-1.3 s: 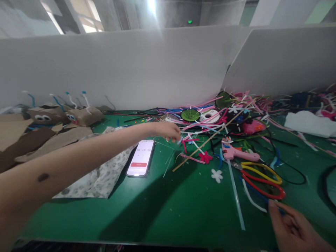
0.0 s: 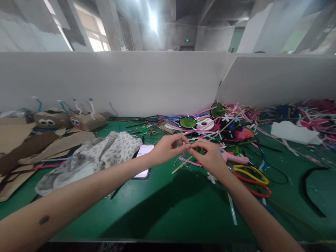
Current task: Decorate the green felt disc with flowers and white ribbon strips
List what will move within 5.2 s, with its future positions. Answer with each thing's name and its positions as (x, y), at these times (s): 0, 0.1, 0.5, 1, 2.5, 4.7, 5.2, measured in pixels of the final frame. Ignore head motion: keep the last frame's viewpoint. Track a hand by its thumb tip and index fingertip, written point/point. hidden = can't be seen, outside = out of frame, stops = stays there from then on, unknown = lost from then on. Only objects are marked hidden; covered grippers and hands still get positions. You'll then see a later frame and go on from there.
red and yellow scissors: (248, 178) (248, 178) (248, 178) (248, 178) (248, 178) hidden (199, 201)
bunch of thin clear strands: (185, 157) (184, 157) (183, 174) (170, 157) stops
single thin clear strand: hidden hidden (182, 144) (160, 112) (185, 213) (181, 176) (180, 178)
left hand: (191, 146)/(189, 146) (191, 145)/(189, 146) (184, 139)/(182, 142) (167, 120)/(165, 123) (176, 222)/(170, 236) (181, 175)/(173, 188) (179, 178)/(171, 191)
right hand: (189, 148)/(189, 151) (189, 149)/(188, 153) (186, 161)/(187, 161) (191, 168)/(191, 171) (245, 190)/(244, 186) unknown

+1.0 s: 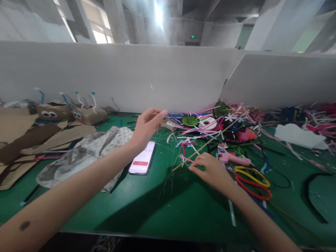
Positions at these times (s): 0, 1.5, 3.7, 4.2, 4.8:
red and yellow scissors: (248, 180) (248, 180) hidden (197, 198) (195, 192)
single thin clear strand: (162, 109) (183, 211) (181, 174) (180, 176) (178, 175)
left hand: (169, 116)/(167, 120) (174, 220)/(166, 233) (180, 173)/(172, 186) (178, 177)/(170, 189) (177, 176)/(170, 186)
right hand: (190, 166)/(191, 170) (245, 191)/(244, 187) unknown

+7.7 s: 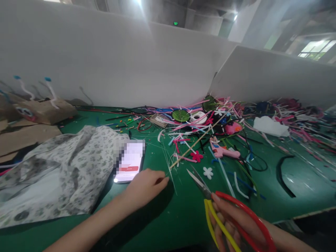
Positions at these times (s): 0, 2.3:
red and yellow scissors: (216, 206) (250, 210)
single thin clear strand: (168, 178) (202, 207)
left hand: (169, 177)/(160, 189) (196, 209)/(189, 212)
right hand: (209, 192)/(211, 231) (227, 211)/(221, 213)

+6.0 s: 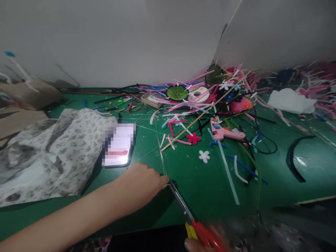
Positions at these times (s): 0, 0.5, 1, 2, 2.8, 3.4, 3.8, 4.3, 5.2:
red and yellow scissors: hidden hidden (203, 195) (217, 188) (220, 159) (209, 219) (202, 204) (200, 204) (218, 172)
single thin clear strand: (170, 181) (173, 167) (172, 154) (167, 151) (184, 179) (169, 166) (173, 174) (174, 170) (182, 178)
left hand: (160, 184)/(157, 189) (159, 170)/(162, 174) (169, 157)/(165, 158) (168, 153)/(162, 159) (179, 182)/(176, 191) (170, 164)/(167, 173) (176, 174)/(172, 183) (179, 169)/(174, 180) (184, 178)/(179, 185)

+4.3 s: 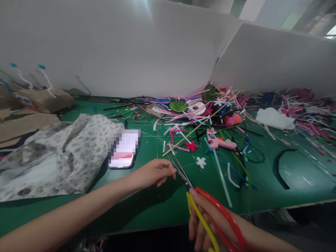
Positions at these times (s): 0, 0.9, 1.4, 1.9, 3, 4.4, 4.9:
red and yellow scissors: (197, 200) (212, 171) (205, 172) (225, 165) (218, 174) (209, 178) (209, 177)
single thin clear strand: (176, 170) (182, 177) (190, 191) (178, 172) hidden hidden hidden
left hand: (180, 169)/(175, 179) (184, 176)/(180, 184) (191, 191)/(188, 199) (171, 168)/(167, 180) (159, 144)/(171, 145) (151, 140)/(164, 141) (149, 141)/(163, 142)
right hand: (189, 189)/(191, 229) (193, 178)/(200, 190) (189, 191)/(194, 187) (206, 175)/(214, 175) (200, 178)/(206, 183) (200, 176)/(199, 187) (199, 175)/(199, 187)

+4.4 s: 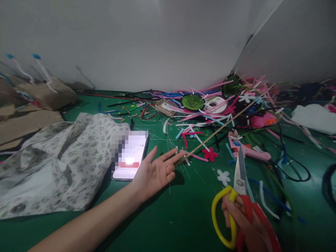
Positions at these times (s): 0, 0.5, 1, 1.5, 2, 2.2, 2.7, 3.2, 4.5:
red and yellow scissors: (240, 204) (240, 203) (239, 202) (239, 207) (241, 212) (243, 212) (249, 210) (249, 213) (227, 224)
left hand: (162, 148)/(178, 149) (159, 148)/(177, 149) (160, 148)/(177, 148) (175, 161)/(177, 167) (187, 185)/(195, 183) (188, 182)/(188, 182) (211, 237)/(224, 230) outside (176, 154)/(179, 167)
right hand: (227, 201)/(224, 212) (225, 200)/(224, 212) (225, 200)/(224, 212) (224, 206)/(220, 206) (227, 212)/(223, 209) (226, 213)/(223, 214) (227, 210)/(228, 214) (228, 229)/(233, 227) (227, 218)/(212, 242)

